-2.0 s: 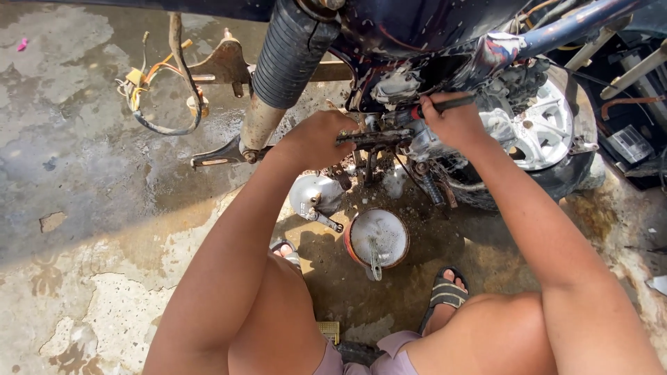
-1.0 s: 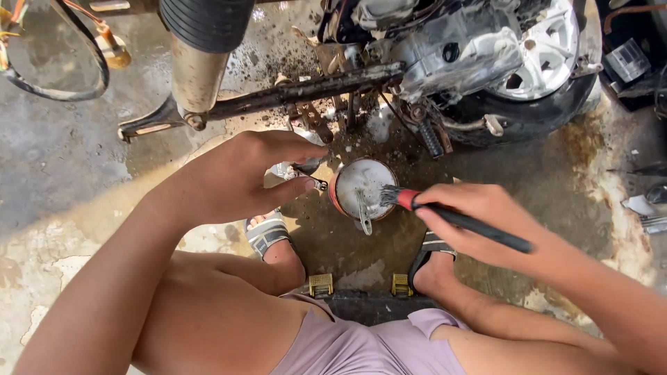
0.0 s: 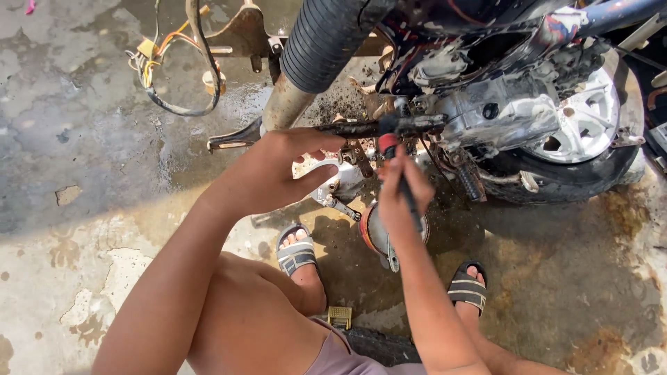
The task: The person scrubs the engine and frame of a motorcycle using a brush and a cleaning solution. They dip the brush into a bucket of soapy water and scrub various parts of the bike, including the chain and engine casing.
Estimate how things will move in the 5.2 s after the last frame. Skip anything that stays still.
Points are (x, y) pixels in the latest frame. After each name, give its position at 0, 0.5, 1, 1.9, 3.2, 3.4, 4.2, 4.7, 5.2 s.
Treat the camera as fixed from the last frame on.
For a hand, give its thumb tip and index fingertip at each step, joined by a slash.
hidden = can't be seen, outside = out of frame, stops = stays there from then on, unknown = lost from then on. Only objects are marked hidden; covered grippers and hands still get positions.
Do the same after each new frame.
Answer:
black brush with red collar: (399, 172) (416, 168) (403, 171) (443, 178) (454, 164) (449, 165) (453, 156) (440, 172) (450, 170)
left hand: (335, 170)/(344, 147) (325, 167)/(344, 143) (345, 175)/(362, 154) (355, 175)/(375, 157) (350, 181)/(371, 161) (351, 185)/(374, 161) (352, 180)/(375, 160) (350, 179)/(373, 158) (336, 172)/(354, 151)
right hand: (394, 157)/(387, 155) (413, 157)/(413, 150) (402, 165)/(403, 155) (444, 168)/(445, 159) (451, 155)/(456, 146) (447, 153)/(452, 143) (448, 146)/(450, 139) (438, 154)/(434, 147) (447, 157)/(442, 144)

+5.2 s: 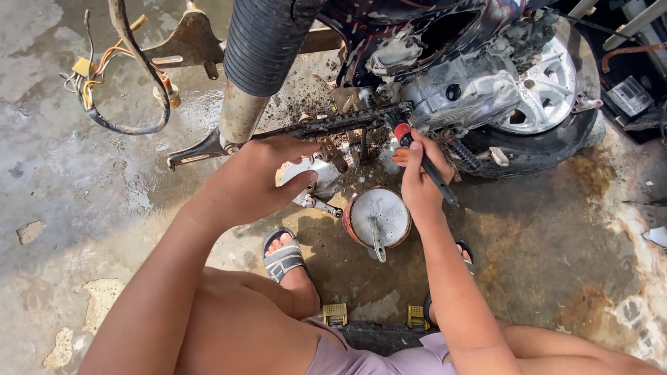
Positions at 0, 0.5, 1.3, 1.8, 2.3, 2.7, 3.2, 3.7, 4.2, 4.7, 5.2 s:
black brush with red collar: (421, 157) (402, 156) (373, 166) (382, 169) (382, 167) (376, 182) (372, 174) (369, 154) (371, 169) (411, 139) (409, 149)
right hand: (417, 144)/(411, 132) (387, 136)/(390, 122) (357, 145)/(358, 135) (369, 143)/(367, 135) (367, 145)/(372, 132) (365, 158)/(367, 145) (348, 158)/(344, 137) (343, 145)/(335, 133) (349, 152)/(344, 135) (404, 123)/(406, 117) (396, 130)/(404, 121)

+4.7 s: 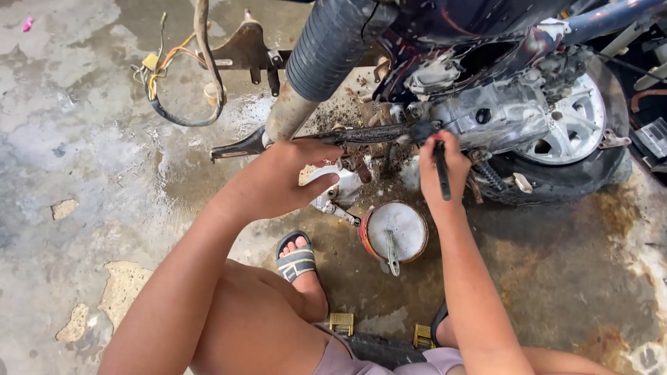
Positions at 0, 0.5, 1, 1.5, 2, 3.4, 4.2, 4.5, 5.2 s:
black brush with red collar: (438, 157) (435, 167) (418, 178) (387, 188) (370, 164) (341, 158) (331, 189) (322, 193) (228, 180)
left hand: (330, 177)/(347, 159) (330, 179)/(348, 158) (331, 180)/(350, 160) (327, 176)/(344, 155) (302, 191)/(313, 168) (255, 184)/(253, 166) (243, 184)/(247, 165) (236, 184)/(237, 167) (263, 207)/(237, 152)
right hand: (433, 141)/(434, 136) (423, 147)/(432, 139) (408, 156)/(411, 144) (369, 173)/(371, 153) (349, 158)/(340, 150) (311, 156)/(303, 144) (311, 184)/(304, 169) (299, 185)/(290, 169) (263, 181)/(241, 161)

